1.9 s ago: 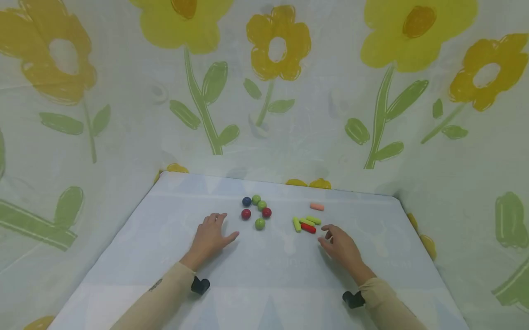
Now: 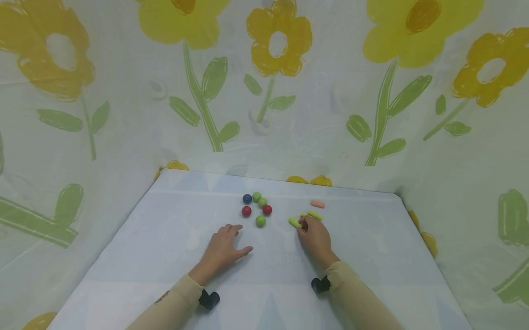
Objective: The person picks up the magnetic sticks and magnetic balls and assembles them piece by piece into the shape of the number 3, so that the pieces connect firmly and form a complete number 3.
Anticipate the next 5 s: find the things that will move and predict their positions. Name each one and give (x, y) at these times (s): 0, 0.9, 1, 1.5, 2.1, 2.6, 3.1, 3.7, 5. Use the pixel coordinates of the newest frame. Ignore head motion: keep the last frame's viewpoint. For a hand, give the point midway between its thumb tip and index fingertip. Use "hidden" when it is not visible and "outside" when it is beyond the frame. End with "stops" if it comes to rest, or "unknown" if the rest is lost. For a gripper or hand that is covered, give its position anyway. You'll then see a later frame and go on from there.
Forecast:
yellow-green magnetic stick: (295, 223) (292, 236) (291, 238) (288, 244) (279, 252) (273, 258) (269, 261) stops
left hand: (244, 239) (249, 245) (250, 246) (252, 248) (255, 251) (258, 256) (261, 261) stops
right hand: (299, 228) (296, 240) (296, 242) (292, 248) (283, 256) (277, 260) (273, 263) (272, 264) (271, 235)

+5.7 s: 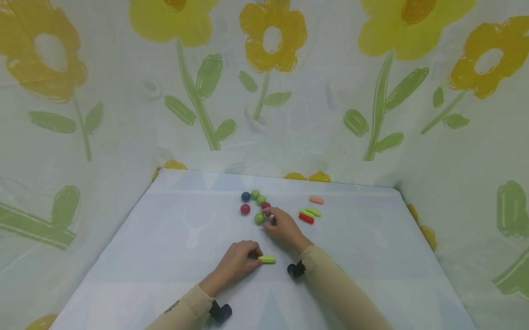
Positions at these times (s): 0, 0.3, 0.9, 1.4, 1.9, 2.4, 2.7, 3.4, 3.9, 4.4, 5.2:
green magnetic ball: (260, 218) (259, 219) (261, 223) (268, 229) (276, 240) (282, 247) (282, 252) stops
left hand: (260, 262) (260, 261) (260, 262) (260, 262) (260, 262) (260, 261) (261, 262) (261, 258) (261, 256) (249, 247) (239, 218)
right hand: (261, 220) (257, 220) (259, 224) (266, 232) (275, 242) (280, 250) (281, 255) stops

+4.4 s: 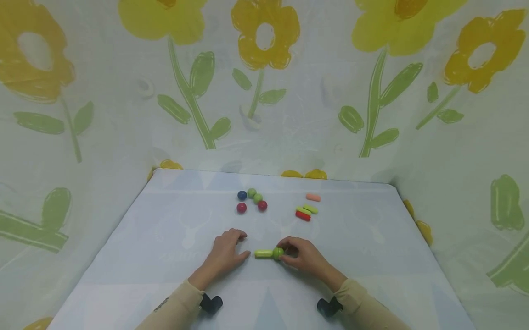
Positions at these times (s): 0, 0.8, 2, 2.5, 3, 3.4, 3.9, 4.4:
red magnetic ball: (241, 208) (241, 208) (242, 208) (244, 213) (245, 222) (247, 229) (247, 238) (249, 245)
left hand: (246, 246) (236, 217) (242, 209) (243, 215) (245, 223) (247, 232) (247, 240) (248, 247)

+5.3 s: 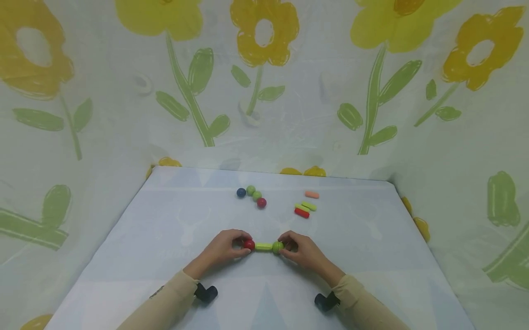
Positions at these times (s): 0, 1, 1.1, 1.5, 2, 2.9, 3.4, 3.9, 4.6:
red magnetic stick: (302, 213) (302, 213) (302, 213) (302, 213) (302, 213) (302, 213) (301, 212) (299, 213) (295, 222)
left hand: (249, 247) (261, 245) (264, 246) (273, 246) (275, 248) stops
right hand: (277, 248) (278, 249) (278, 248) (279, 248) (279, 247) (292, 231) (302, 214) (299, 215) (293, 226)

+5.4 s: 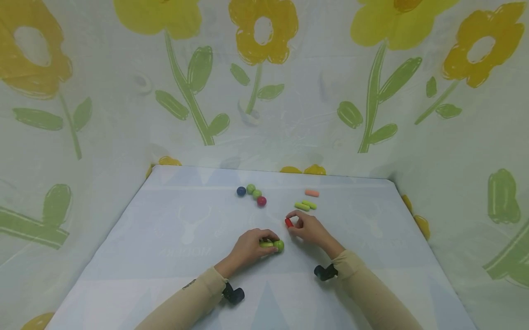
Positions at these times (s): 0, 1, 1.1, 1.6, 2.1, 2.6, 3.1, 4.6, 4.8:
red magnetic stick: (289, 224) (280, 229) stops
right hand: (286, 225) (278, 230) (278, 230) (277, 228) (277, 229) (278, 228) (280, 221) (262, 202) (261, 203)

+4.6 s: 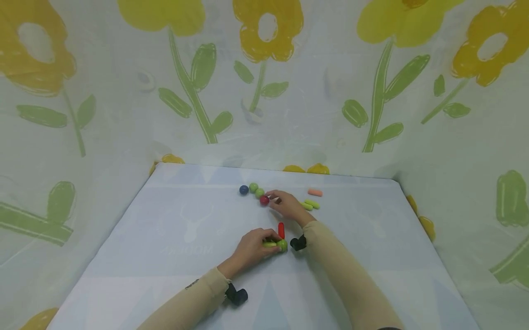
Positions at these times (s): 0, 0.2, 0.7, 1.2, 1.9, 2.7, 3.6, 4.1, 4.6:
red magnetic ball: (264, 200) (264, 200) (266, 204) (273, 209) (281, 216) stops
right hand: (265, 201) (263, 202) (263, 206) (272, 210) (281, 217) (281, 219) (279, 219) (280, 216) (278, 204)

